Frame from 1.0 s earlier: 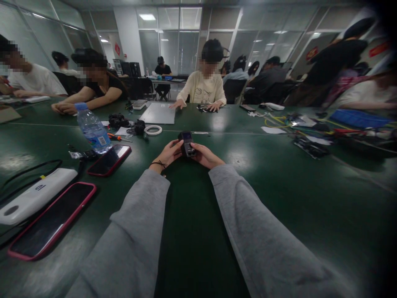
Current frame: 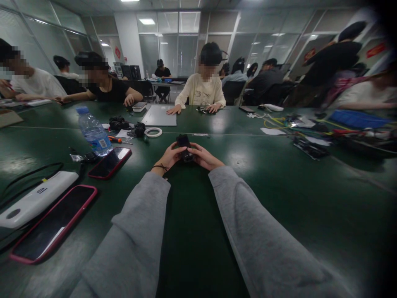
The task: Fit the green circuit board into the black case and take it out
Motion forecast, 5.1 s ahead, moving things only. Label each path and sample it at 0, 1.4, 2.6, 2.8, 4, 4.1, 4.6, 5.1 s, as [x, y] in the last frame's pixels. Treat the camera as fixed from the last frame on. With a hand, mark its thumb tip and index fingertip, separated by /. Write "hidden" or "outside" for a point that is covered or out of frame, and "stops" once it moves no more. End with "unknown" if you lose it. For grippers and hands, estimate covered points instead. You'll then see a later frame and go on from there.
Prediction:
black plastic case: [184, 147] [176, 168] [176, 160] [184, 159] [195, 164] [195, 164] [197, 163] [197, 168]
green circuit board with small screen: hidden hidden hidden [173, 159] [176, 166] stops
left hand: [186, 148]/[184, 142] [166, 153]/[178, 158] [164, 150]/[181, 153] [163, 150]/[179, 153] [165, 151]/[181, 157] [165, 151]/[182, 157] stops
right hand: [189, 150]/[187, 144] [174, 172]/[184, 155] [183, 166]/[186, 154] [190, 163]/[194, 151] [202, 166]/[200, 155] [203, 165]/[201, 156] [204, 165]/[205, 157] [208, 159]/[204, 156]

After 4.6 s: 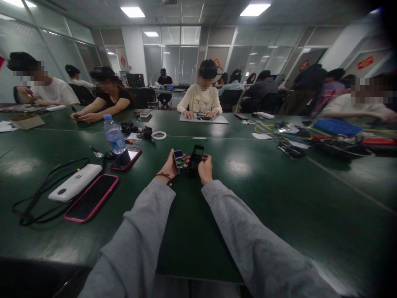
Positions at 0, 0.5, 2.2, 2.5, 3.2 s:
black plastic case: [196, 158] [197, 162] hidden [328, 185] [328, 185]
green circuit board with small screen: [181, 161] [181, 162] [173, 159] [173, 159] [179, 159]
left hand: [173, 150]/[185, 154] [174, 150]/[186, 155] [164, 150]/[175, 153] [165, 150]/[176, 153] [168, 151]/[181, 153]

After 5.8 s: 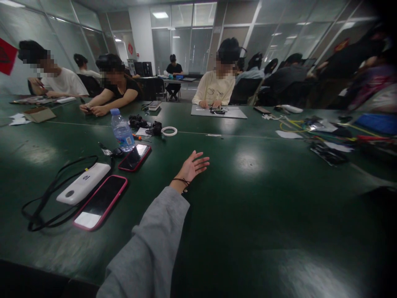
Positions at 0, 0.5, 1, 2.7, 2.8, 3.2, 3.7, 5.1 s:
black plastic case: [316, 192] [252, 179] [203, 169] [205, 169] [202, 173] [199, 178] [197, 178] [206, 166]
green circuit board with small screen: hidden hidden [203, 167] [205, 166] [202, 171] [199, 176] [196, 178] [208, 162]
left hand: [195, 151]/[203, 154] [197, 152]/[204, 155] [190, 152]/[192, 152] [191, 158]/[187, 158] [189, 156]/[187, 156] [197, 160]/[194, 156] [200, 164]/[198, 160] [199, 173]/[201, 162]

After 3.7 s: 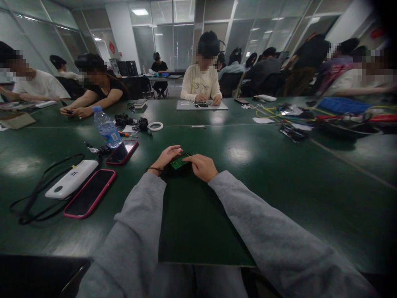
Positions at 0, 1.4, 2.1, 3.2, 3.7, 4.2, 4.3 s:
black plastic case: [180, 163] [188, 151] [188, 151] [188, 152] stops
green circuit board with small screen: [179, 163] [189, 148] [189, 148] hidden hidden hidden hidden
left hand: [181, 149]/[181, 147] [181, 158]/[182, 148] [182, 158]/[182, 149] [180, 149]/[178, 150] stops
right hand: [194, 163]/[184, 160] [199, 160]/[193, 147] [199, 160]/[193, 148] [202, 157]/[202, 145] [193, 153]/[198, 145] [190, 158]/[195, 150] [190, 159]/[194, 150]

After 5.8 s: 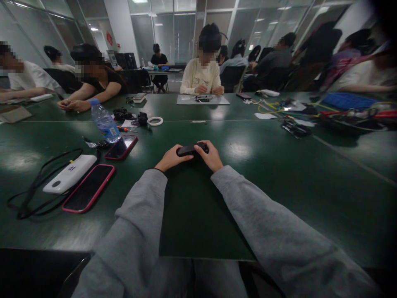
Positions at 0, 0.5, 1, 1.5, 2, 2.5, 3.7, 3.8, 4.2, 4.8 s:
black plastic case: [191, 150] [192, 150] [193, 150] [192, 149] [176, 135] [192, 143] [194, 149] stops
left hand: [191, 158]/[184, 151] [191, 160]/[185, 152] [194, 161]/[187, 154] [193, 160]/[186, 153] [177, 139]/[177, 142] [191, 149]/[186, 150] [195, 162]/[193, 154] [195, 162]/[192, 154] [196, 157]/[191, 152] [194, 155]/[191, 150]

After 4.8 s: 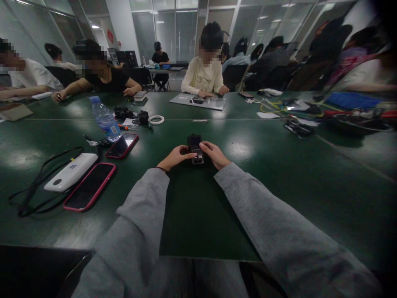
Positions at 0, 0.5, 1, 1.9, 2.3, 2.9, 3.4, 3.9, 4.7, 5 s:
right hand: [200, 144]/[197, 144] [201, 144]/[197, 144] [200, 144]/[198, 144] [200, 144]/[198, 143] [198, 152]/[197, 143] stops

